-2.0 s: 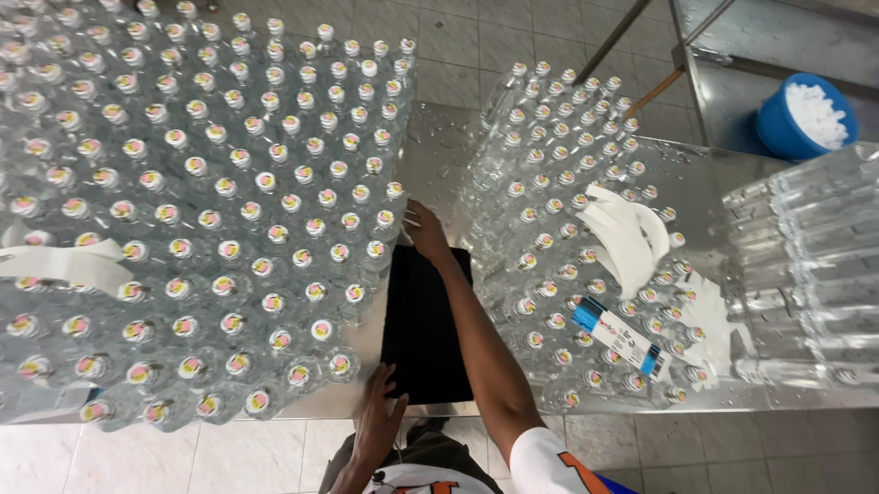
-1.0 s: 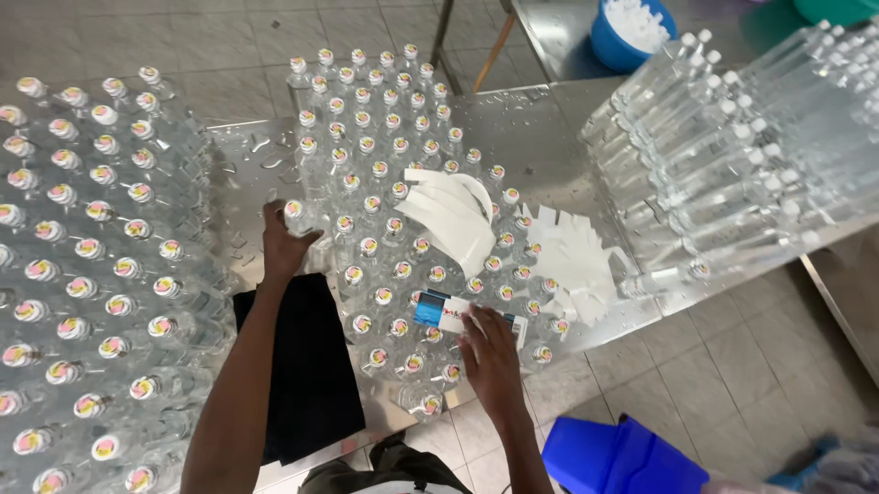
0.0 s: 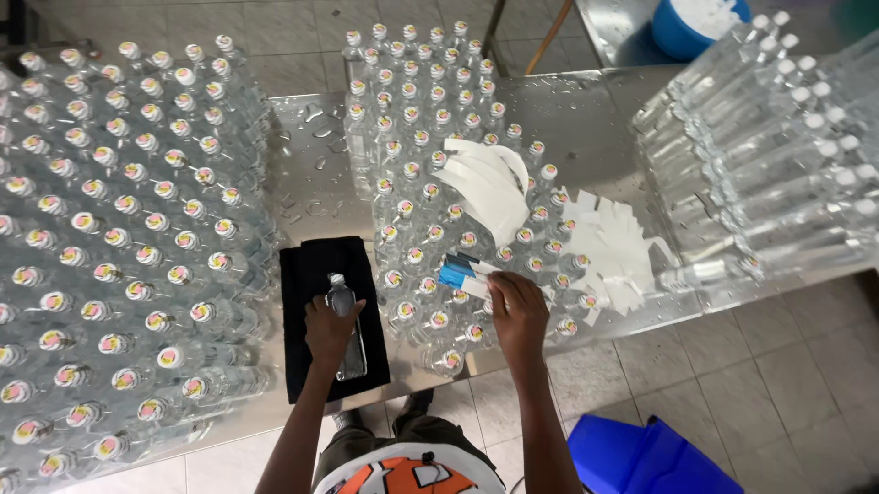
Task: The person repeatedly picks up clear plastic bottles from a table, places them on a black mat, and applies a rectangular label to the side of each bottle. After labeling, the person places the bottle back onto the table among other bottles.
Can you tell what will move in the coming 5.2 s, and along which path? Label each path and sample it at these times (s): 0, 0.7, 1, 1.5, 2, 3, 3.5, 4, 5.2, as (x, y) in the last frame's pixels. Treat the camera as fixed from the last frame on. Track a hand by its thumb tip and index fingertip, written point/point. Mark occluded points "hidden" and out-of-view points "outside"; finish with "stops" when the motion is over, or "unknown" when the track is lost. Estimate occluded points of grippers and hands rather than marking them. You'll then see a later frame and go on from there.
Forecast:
blue and white label: (488, 285) (378, 324) (332, 362) (320, 386) (355, 380) (439, 348) (455, 331) (494, 321) (378, 373)
left hand: (365, 301)/(321, 299) (305, 321)/(327, 306) (292, 342)/(305, 330) (298, 375)/(311, 364) (331, 364)/(344, 356) (431, 331)/(435, 324) (452, 346)/(433, 299) (430, 342)/(426, 332) (360, 357)/(366, 337)
right hand: (490, 282)/(488, 277) (399, 331)/(400, 309) (349, 366)/(346, 344) (299, 394)/(305, 366) (335, 386)/(342, 363) (451, 328)/(439, 317) (481, 309)/(491, 291) (494, 342)/(528, 311) (370, 351)/(364, 335)

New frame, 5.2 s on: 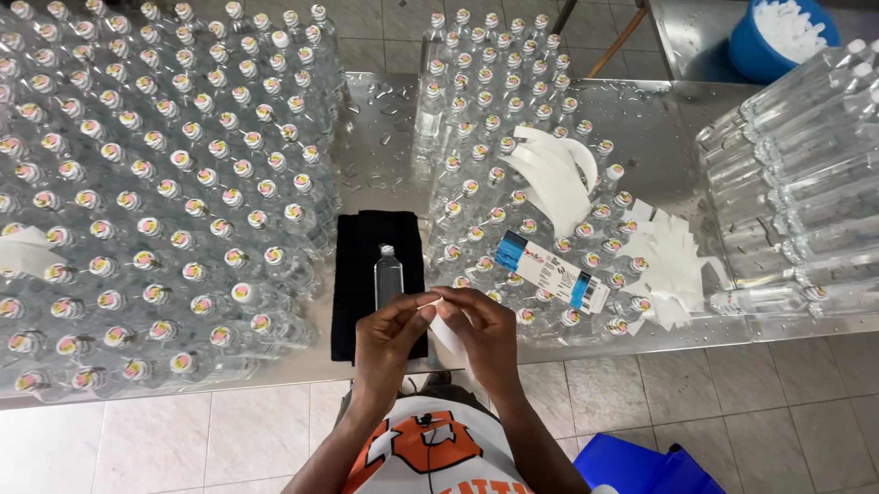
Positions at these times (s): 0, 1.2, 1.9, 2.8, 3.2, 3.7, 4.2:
blue and white label: (446, 329) (326, 278) (327, 307) (463, 283) (612, 293) (687, 301) (513, 228)
white label backing strip: hidden hidden hidden (446, 263) (522, 220) (549, 152) (556, 168)
left hand: (432, 311)/(438, 294) (275, 278)/(281, 268) (316, 286)/(309, 264) (427, 249)/(434, 261) (485, 173)/(488, 191) (513, 132)/(507, 110) (496, 258)/(488, 230)
right hand: (441, 308)/(436, 292) (374, 279)/(369, 278) (362, 291)/(358, 286) (487, 305)/(485, 296) (653, 350)/(650, 340) (718, 332)/(715, 319) (545, 242)/(519, 232)

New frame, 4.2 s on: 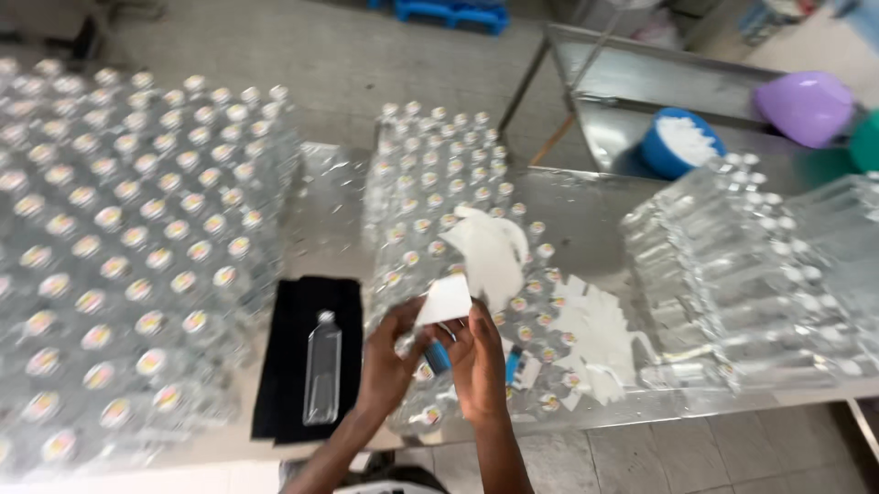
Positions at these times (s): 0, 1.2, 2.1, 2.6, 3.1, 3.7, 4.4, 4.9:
blue and white label: (445, 301) (314, 405) (324, 389) (327, 393) (326, 394) (328, 396) (313, 396) (307, 392)
left hand: (429, 329)/(423, 301) (287, 412)/(266, 376) (308, 382)/(303, 403) (308, 392)/(309, 405) (309, 394)/(309, 403) (311, 395)/(309, 405) stops
right hand: (472, 316)/(450, 304) (341, 396)/(348, 390) (355, 382)/(360, 385) (357, 385)/(361, 388) (357, 386)/(359, 390) (355, 389)/(357, 392) (343, 393)/(347, 384) (309, 383)/(339, 377)

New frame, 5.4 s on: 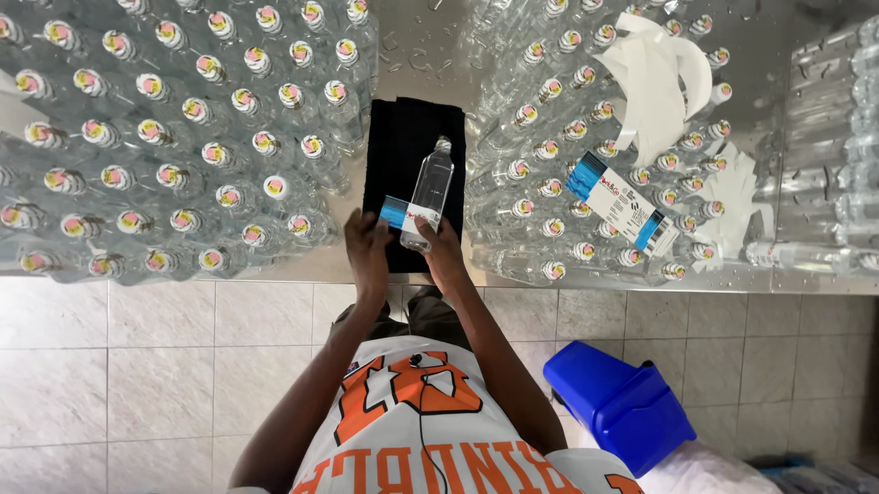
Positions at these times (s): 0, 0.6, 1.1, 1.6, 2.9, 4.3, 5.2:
clear plastic bottle: (429, 196) (457, 187) (486, 238) (440, 92) hidden hidden hidden
blue and white label: (413, 218) (429, 216) (431, 237) (418, 98) hidden hidden hidden
clear plastic bottle: hidden hidden hidden hidden hidden (454, 22) (424, 208)
blue and white label: hidden hidden hidden hidden hidden (615, 211) (634, 215)
left hand: (382, 220)/(357, 210) (430, 236)/(402, 198) (434, 243)/(428, 222) (395, 273)/(399, 251) (611, 306)/(634, 240) (472, 30)/outside (449, 184)/(407, 164)
right hand: (412, 212)/(420, 205) (404, 233)/(423, 179) (444, 274)/(462, 201) (410, 104)/(430, 87) (682, 242)/(633, 169) (587, 226)/(595, 213) (632, 244)/(641, 234)

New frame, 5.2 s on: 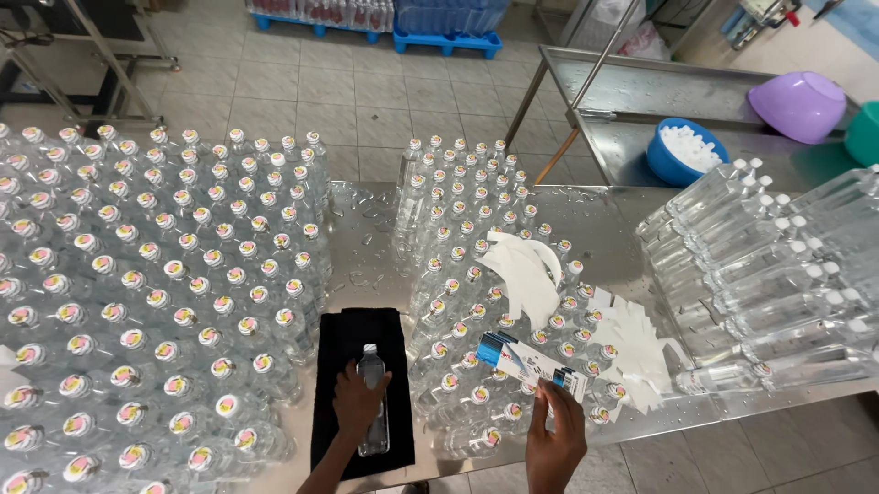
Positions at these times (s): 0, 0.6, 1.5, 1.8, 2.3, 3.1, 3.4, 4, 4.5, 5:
blue and white label: (533, 368) (416, 408) (377, 445) (378, 434) (413, 454) (466, 449) (515, 408) (598, 409) (618, 430) (610, 445)
left hand: (391, 374)/(353, 363) (334, 383)/(362, 401) (355, 428)/(362, 416) (366, 438)/(372, 428) (388, 449)/(393, 439) (470, 417)/(469, 408) (492, 424)/(494, 401) (598, 409)/(603, 396) (613, 425)/(620, 407) (602, 422)/(605, 409)
right hand: (540, 393)/(543, 383) (430, 403)/(434, 386) (356, 443)/(364, 416) (373, 445)/(377, 425) (435, 440)/(433, 448) (483, 432)/(482, 433) (540, 409)/(542, 406) (589, 419)/(591, 412) (612, 427)/(612, 420) (615, 429)/(613, 422)

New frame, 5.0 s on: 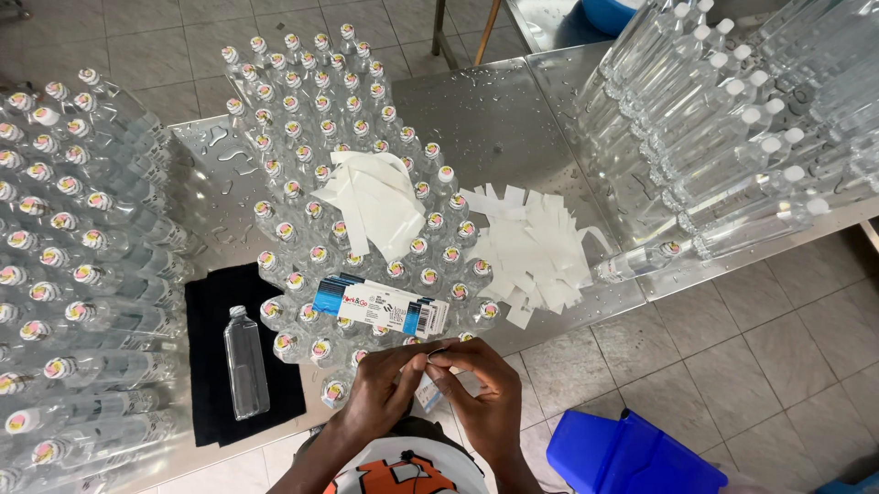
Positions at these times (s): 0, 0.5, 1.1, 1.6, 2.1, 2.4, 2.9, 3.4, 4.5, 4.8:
blue and white label: (430, 384) (463, 306) (534, 303) (324, 323) (206, 387) (239, 394) (271, 384) stops
white label backing strip: hidden (388, 269) (367, 192) (367, 192) hidden hidden hidden hidden hidden hidden
left hand: (423, 361)/(440, 340) (355, 250)/(387, 242) (324, 169)/(297, 142) (319, 358)/(301, 323) (188, 399)/(190, 415) (209, 406)/(217, 412) (254, 391)/(260, 407) (246, 392)/(252, 402) (252, 394)/(257, 401) (255, 397)/(258, 404)
right hand: (432, 367)/(430, 360) (502, 338)/(502, 327) (567, 326)/(562, 306) (336, 344)/(324, 307) (232, 450)/(243, 407) (270, 389)/(277, 388) (292, 376)/(297, 375) (295, 376)/(303, 374) (285, 379)/(289, 391) (288, 379)/(293, 382)

